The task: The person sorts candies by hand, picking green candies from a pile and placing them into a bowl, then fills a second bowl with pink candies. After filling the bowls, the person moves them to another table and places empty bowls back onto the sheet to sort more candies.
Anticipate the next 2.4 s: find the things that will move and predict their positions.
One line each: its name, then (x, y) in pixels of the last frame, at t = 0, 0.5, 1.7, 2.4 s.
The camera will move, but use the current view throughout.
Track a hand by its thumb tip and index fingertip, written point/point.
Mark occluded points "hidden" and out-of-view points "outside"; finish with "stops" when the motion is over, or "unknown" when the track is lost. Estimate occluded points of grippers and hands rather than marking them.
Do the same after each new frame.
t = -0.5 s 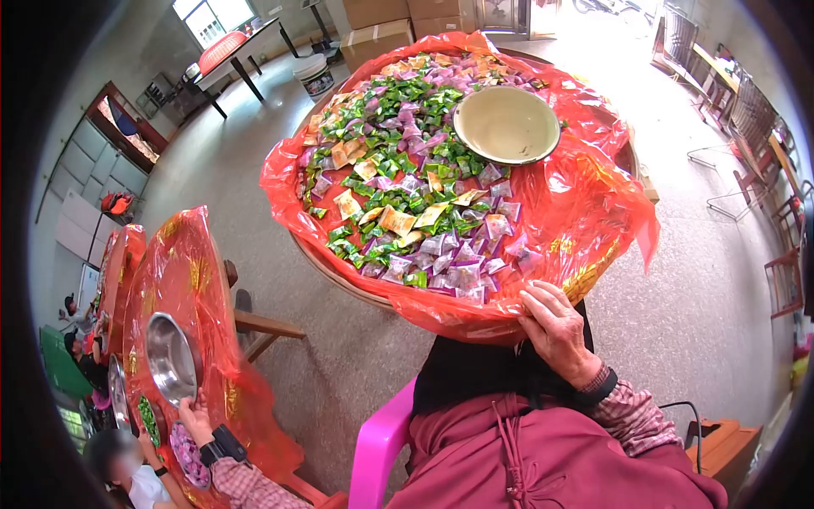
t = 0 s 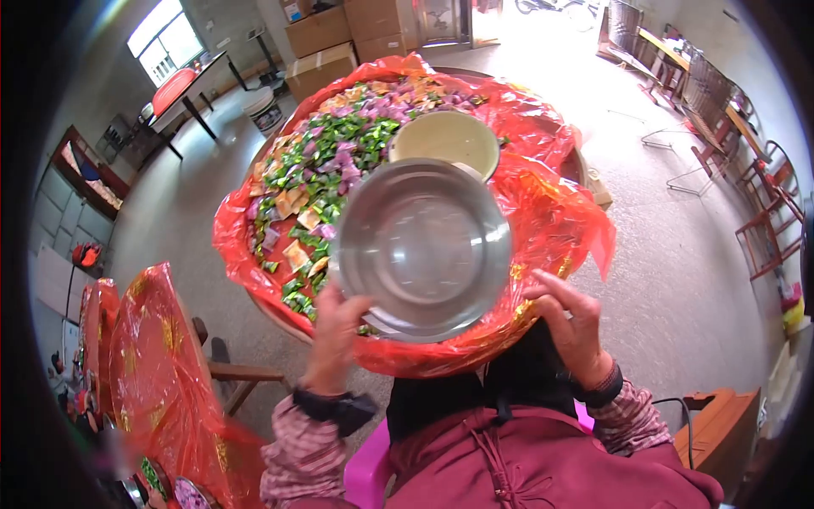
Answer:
stainless steel bowl: (421, 249) (529, 214) stops
left hand: (370, 299)/(366, 266) (509, 252)/(495, 234) (474, 327)/(469, 315) (473, 326)/(469, 317)
right hand: (537, 301)/(536, 275) (586, 229)/(584, 215) (500, 271)/(502, 248) (502, 273)/(505, 254)

